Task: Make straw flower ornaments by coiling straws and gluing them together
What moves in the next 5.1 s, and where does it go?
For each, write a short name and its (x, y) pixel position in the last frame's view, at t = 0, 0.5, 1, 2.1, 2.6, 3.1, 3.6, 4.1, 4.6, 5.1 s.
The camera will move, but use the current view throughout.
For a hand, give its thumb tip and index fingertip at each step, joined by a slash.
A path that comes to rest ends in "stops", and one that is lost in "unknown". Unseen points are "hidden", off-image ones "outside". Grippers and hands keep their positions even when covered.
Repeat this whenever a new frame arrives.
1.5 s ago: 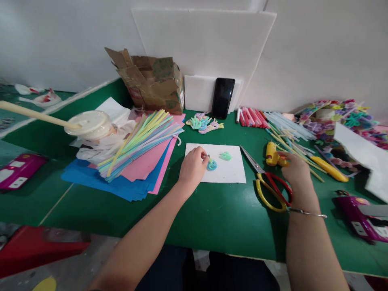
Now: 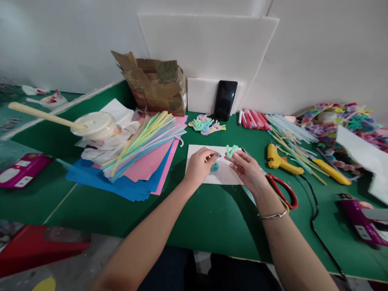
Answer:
left hand: (216, 156)/(220, 157) (226, 163)/(228, 162) (223, 157)/(224, 157) outside unknown

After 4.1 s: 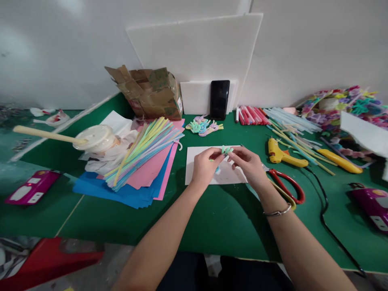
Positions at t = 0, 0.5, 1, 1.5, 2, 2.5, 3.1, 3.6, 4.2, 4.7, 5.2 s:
mint green looped straw piece: (226, 150) (227, 152) (227, 153) (226, 154) (227, 156) (225, 161) (221, 163) (220, 165) (221, 166) (218, 165) (216, 166)
blue straw coil with yellow stem: (218, 170) (218, 170) (218, 170) (218, 170) (218, 170) (218, 170) (212, 164) stops
left hand: (224, 155)/(226, 154) (224, 155)/(225, 153) (223, 155)/(226, 152) (221, 157)/(225, 151) (220, 155)/(226, 153) (212, 154)/(217, 153) (215, 171)/(216, 161) (212, 171)/(216, 162) (212, 171)/(216, 168) stops
right hand: (229, 153)/(228, 152) (231, 152)/(228, 154) (231, 155)/(229, 149) (233, 153)/(232, 150) (234, 157)/(231, 157) (231, 160)/(227, 161) (227, 162)/(224, 163) (228, 165)/(223, 165) (228, 165)/(222, 166) (220, 166)/(217, 165) (220, 166)/(216, 167)

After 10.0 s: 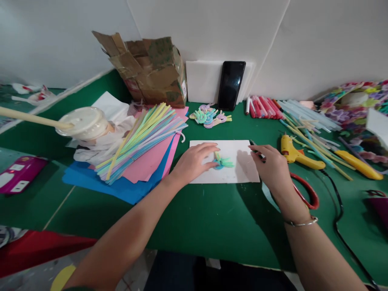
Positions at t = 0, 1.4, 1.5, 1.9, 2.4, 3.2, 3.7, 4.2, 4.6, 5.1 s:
left hand: (215, 161)/(218, 150) (217, 167)/(219, 163) (217, 167)/(219, 163) (217, 167)/(219, 164) (217, 167)/(219, 163) (217, 167)/(219, 164) (217, 167)/(222, 162) stops
right hand: (251, 153)/(245, 148) (228, 163)/(223, 165) (228, 163)/(223, 166) (227, 163)/(222, 165) (227, 162)/(223, 163) (235, 156)/(234, 162) (236, 157)/(236, 162) (250, 150)/(248, 149) (233, 160)/(230, 159) (228, 162)/(224, 165)

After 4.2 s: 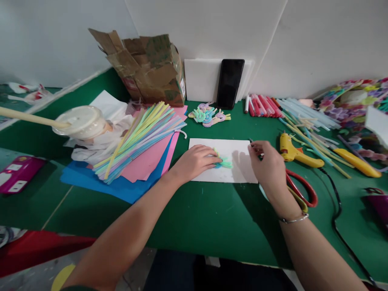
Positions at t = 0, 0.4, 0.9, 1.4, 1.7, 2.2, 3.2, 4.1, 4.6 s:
right hand: (249, 149)/(247, 148) (232, 158)/(229, 157) (227, 160)/(223, 164) (226, 160)/(223, 165) (226, 160)/(223, 165) (226, 160)/(224, 165) (226, 160)/(223, 161) stops

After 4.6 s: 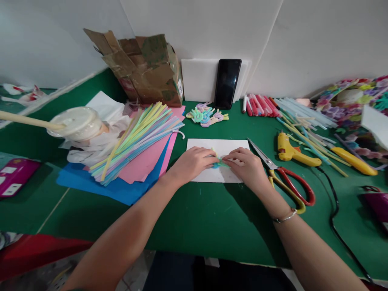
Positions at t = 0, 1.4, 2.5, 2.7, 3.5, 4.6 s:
mint green looped straw piece: (220, 162) (221, 161) (223, 162) (223, 163) (223, 164) (232, 147)
blue straw coil with yellow stem: (216, 165) (217, 165) (216, 165) (216, 165) (215, 162) (222, 155)
left hand: (214, 165)/(218, 162) (214, 165)/(217, 163) (214, 165)/(218, 163) (214, 164)/(219, 161) (211, 167)/(210, 163) (223, 157)/(220, 161)
right hand: (225, 160)/(221, 161) (223, 163)/(220, 166) (231, 155)/(228, 156) (240, 148)/(238, 151) (242, 143)/(246, 160) (228, 157)/(228, 160)

